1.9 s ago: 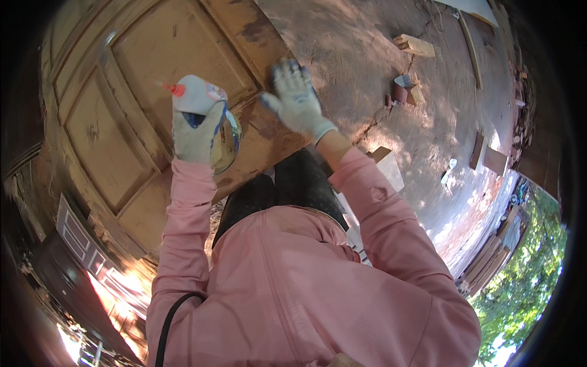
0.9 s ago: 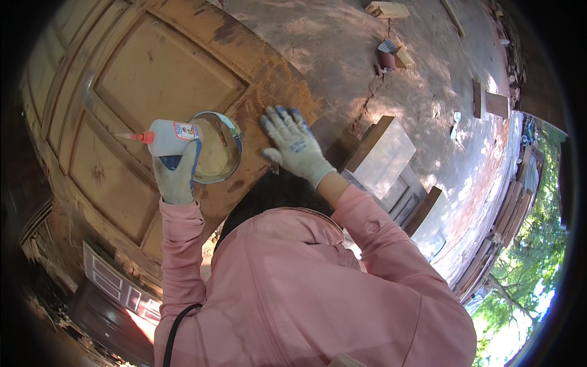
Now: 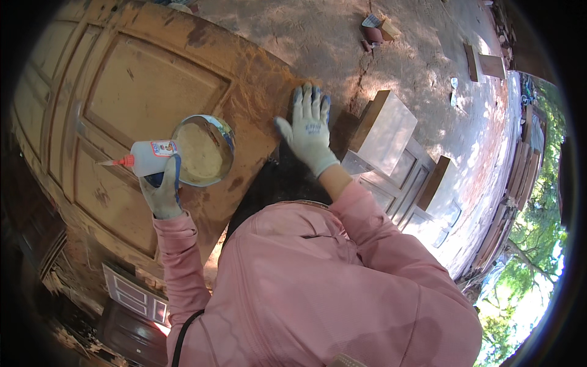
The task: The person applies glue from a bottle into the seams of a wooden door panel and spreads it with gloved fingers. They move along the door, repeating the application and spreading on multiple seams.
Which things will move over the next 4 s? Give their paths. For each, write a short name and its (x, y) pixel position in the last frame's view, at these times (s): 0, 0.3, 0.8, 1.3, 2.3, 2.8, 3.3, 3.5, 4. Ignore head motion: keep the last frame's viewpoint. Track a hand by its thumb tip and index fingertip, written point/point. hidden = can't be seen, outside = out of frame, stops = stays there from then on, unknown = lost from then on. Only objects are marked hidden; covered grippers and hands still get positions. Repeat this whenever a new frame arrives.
white plastic glue bottle with red nozzle: (151, 157) (153, 154) (150, 161) (148, 156) (153, 158) (265, 129) (325, 122) (335, 131) (345, 142)
left hand: (172, 158)/(153, 145) (173, 156)/(154, 143) (169, 161)/(145, 149) (168, 157)/(147, 144) (174, 161)/(148, 147) (274, 149)/(262, 122) (283, 161)/(254, 128) (287, 160)/(253, 132) (312, 153)/(296, 113)
right hand: (276, 123)/(292, 93) (235, 117)/(234, 86) (307, 133)/(323, 109) (291, 113)/(307, 89) (320, 152)/(324, 128) (262, 154)/(279, 110) (313, 136)/(331, 110) (321, 143)/(340, 120) (331, 152)/(350, 131)

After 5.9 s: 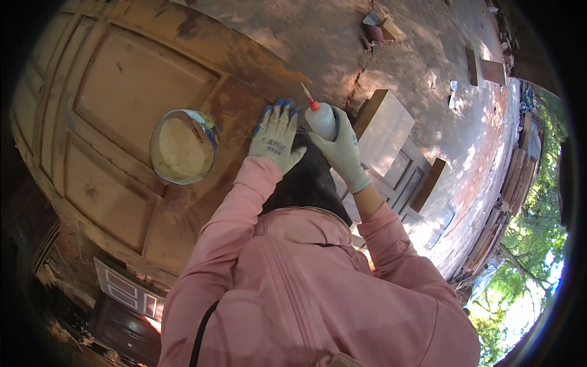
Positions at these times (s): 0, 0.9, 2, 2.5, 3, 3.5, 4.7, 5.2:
white plastic glue bottle with red nozzle: (321, 120) (283, 102) (301, 123) (303, 126) (301, 125) (302, 126) hidden (302, 125)
left hand: (299, 150)/(290, 112) (264, 158)/(248, 123) unknown
right hand: (310, 135)/(328, 108) (281, 119)/(291, 94) (300, 137)/(311, 116) stops

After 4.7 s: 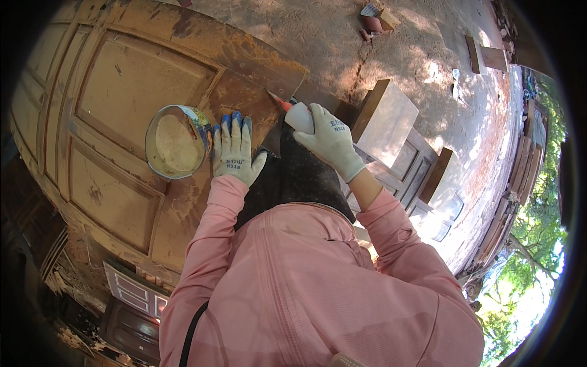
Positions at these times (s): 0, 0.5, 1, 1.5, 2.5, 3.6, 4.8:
white plastic glue bottle with red nozzle: hidden (302, 118) (311, 132) (312, 153) (302, 122) (298, 116) (301, 122)

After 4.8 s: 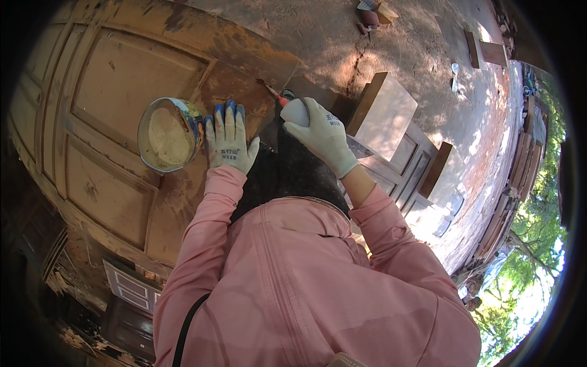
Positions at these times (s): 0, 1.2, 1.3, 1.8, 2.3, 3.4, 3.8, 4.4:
white plastic glue bottle with red nozzle: (295, 113) (306, 123) (305, 122) (307, 122) (305, 121) (309, 120) (259, 142) (227, 142)
right hand: (290, 124)/(304, 99) (298, 133)/(313, 114) (297, 133)/(311, 113) (298, 132)/(313, 112) (297, 132)/(312, 111) (297, 132)/(314, 105) (260, 165)/(262, 121) (275, 87)/(282, 50)

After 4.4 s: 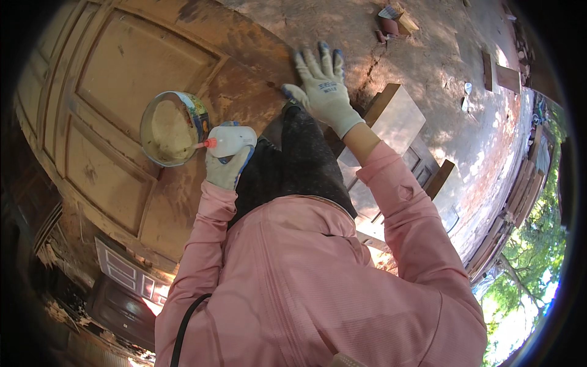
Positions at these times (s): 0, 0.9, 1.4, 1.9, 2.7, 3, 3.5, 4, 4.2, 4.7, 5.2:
white plastic glue bottle with red nozzle: (230, 140) (232, 143) (226, 143) (201, 121) (206, 126) stops
left hand: (247, 151)/(228, 124) (248, 152)/(231, 125) (239, 151)/(226, 129) (218, 130)/(185, 113) (221, 134)/(189, 118) (223, 138)/(192, 120) (220, 138)/(189, 120) stops
right hand: (285, 90)/(296, 53) (256, 94)/(255, 55) (244, 119)/(239, 88) (225, 110)/(229, 76) (270, 117)/(282, 80) (255, 126)/(264, 88) (246, 111)/(255, 73) (244, 143)/(246, 104) (278, 108)/(292, 76) (285, 121)/(300, 88) (268, 136)/(266, 100)

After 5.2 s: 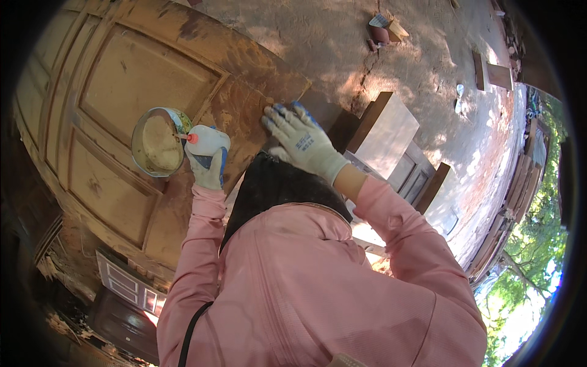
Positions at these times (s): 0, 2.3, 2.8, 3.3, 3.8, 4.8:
white plastic glue bottle with red nozzle: (206, 141) (279, 97) (276, 94) (277, 95) (288, 106) (268, 73)
left hand: (221, 150)/(194, 131) (244, 137)/(237, 117) (244, 135)/(237, 116) (244, 135)/(237, 115) (244, 135)/(236, 116) (204, 69)/(152, 58)
right hand: (269, 149)/(267, 114) (274, 115)/(288, 88) (270, 108)/(286, 88) (271, 109)/(289, 90) (283, 120)/(298, 101) (264, 89)/(277, 66)

